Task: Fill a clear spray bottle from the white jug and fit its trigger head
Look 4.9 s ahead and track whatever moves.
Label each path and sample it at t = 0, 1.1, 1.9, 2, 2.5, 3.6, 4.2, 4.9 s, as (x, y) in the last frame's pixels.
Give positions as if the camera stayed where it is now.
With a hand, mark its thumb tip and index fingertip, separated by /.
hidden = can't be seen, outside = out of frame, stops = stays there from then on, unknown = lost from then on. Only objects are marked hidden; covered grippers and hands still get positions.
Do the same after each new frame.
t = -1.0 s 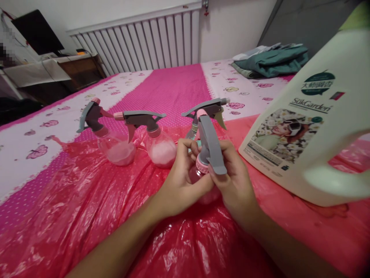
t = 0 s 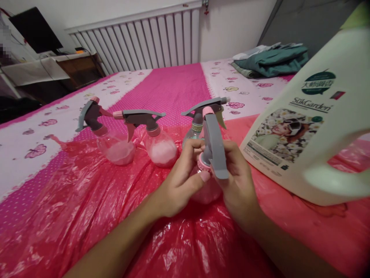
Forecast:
left hand: (217, 174)/(213, 155) (208, 165)/(220, 154) (214, 169)/(221, 157) (216, 171)/(218, 154) (211, 167)/(217, 155) (215, 172)/(213, 153) (217, 172)/(214, 154) (216, 174)/(219, 151)

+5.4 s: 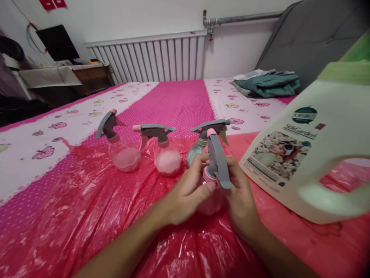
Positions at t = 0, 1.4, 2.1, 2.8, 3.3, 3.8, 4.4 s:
left hand: (221, 183)/(222, 166) (217, 177)/(228, 161) (216, 177)/(227, 165) (218, 181)/(225, 168) stops

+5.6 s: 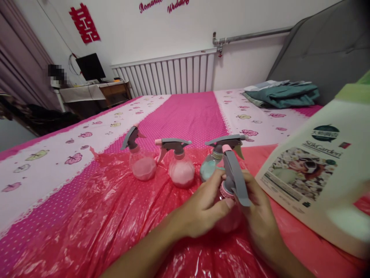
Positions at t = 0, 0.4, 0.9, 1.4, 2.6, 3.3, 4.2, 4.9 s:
left hand: (241, 199)/(243, 186) (240, 198)/(243, 187) (241, 196)/(241, 191) (239, 191)/(242, 182) (246, 201)/(239, 175) (243, 201)/(241, 187) (240, 203)/(242, 188) (238, 203)/(244, 185)

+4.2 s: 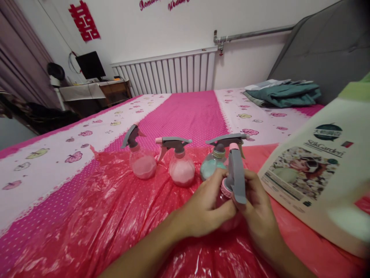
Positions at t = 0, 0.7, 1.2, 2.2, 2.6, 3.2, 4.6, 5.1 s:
left hand: (241, 202)/(243, 187) (238, 201)/(245, 183) (243, 204)/(238, 176) (238, 192)/(242, 182) (235, 193)/(234, 181) (237, 192)/(239, 181) (243, 202)/(245, 177) (239, 195)/(246, 176)
right hand: (230, 189)/(230, 178) (227, 188)/(223, 175) (230, 195)/(222, 177) (230, 189)/(224, 177) stops

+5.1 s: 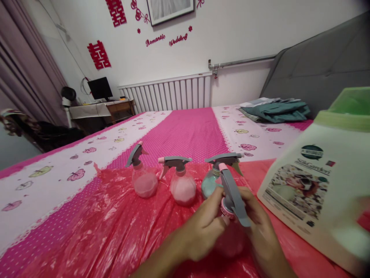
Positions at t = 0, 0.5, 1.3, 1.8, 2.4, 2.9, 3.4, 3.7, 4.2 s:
left hand: (240, 215)/(246, 196) (245, 218)/(246, 197) (241, 216)/(234, 203) (242, 216)/(236, 198) (234, 209)/(244, 208) (241, 219)/(246, 195) (240, 214)/(245, 194) (239, 214)/(246, 196) (236, 210)/(246, 201)
right hand: (229, 210)/(227, 195) (233, 211)/(227, 195) (233, 209)/(229, 195) (236, 209)/(230, 194) (236, 208)/(229, 196) (239, 208)/(232, 191) (238, 209)/(227, 194) (236, 208)/(227, 194) (235, 208)/(225, 196)

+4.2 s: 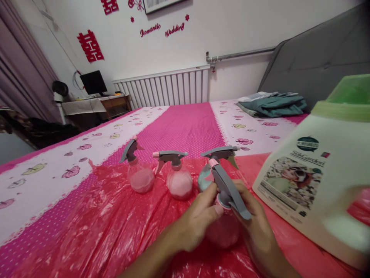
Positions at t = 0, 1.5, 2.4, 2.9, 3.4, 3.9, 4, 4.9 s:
left hand: (230, 203)/(240, 194) (240, 216)/(238, 185) (239, 212)/(243, 195) (239, 211)/(242, 198) (241, 213)/(244, 195) (238, 213)/(227, 194) (237, 213)/(230, 195) (233, 209)/(242, 195)
right hand: (229, 201)/(219, 189) (229, 201)/(222, 189) (234, 203)/(227, 188) (235, 202)/(227, 189) (225, 205)/(226, 189) (229, 205)/(229, 188) (227, 204)/(227, 189) (226, 200)/(224, 190)

